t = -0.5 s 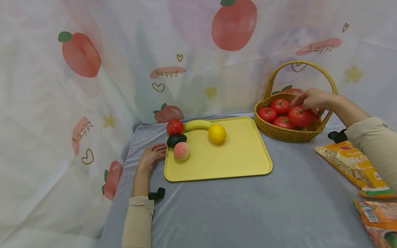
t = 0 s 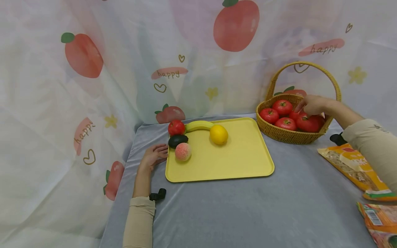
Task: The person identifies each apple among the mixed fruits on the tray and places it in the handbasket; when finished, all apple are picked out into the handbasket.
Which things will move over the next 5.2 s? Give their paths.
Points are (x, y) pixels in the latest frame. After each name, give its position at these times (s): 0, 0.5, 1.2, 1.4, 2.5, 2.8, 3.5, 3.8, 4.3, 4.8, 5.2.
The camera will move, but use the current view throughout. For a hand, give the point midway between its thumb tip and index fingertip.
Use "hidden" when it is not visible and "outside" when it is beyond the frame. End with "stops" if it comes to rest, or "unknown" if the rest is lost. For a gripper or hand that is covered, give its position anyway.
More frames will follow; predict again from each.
right hand: (308, 112) (307, 111) (289, 102) (277, 103) (236, 110) (227, 111) (211, 115) (205, 115) (198, 115) (190, 118) (184, 122)

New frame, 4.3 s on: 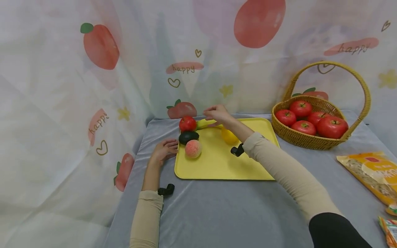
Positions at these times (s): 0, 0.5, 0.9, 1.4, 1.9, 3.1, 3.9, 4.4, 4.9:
red apple: (188, 124) (188, 124) (187, 125) (187, 125) (188, 124) (191, 120) (201, 117) (209, 117) (218, 116)
right hand: (211, 113) (202, 115) (196, 119) (194, 118) (196, 118) (200, 112) (210, 110) (218, 109) (228, 109)

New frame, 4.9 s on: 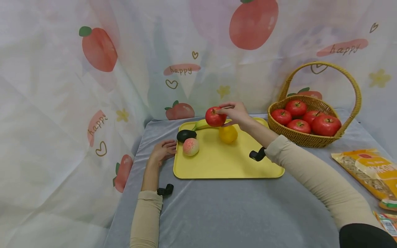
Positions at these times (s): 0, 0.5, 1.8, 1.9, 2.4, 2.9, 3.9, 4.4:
red apple: (215, 116) (226, 115) (268, 106) (271, 106) (284, 105) (295, 106) (299, 109) (300, 110)
right hand: (225, 109) (236, 108) (278, 98) (282, 98) (294, 96) (305, 98) (312, 103) (312, 102)

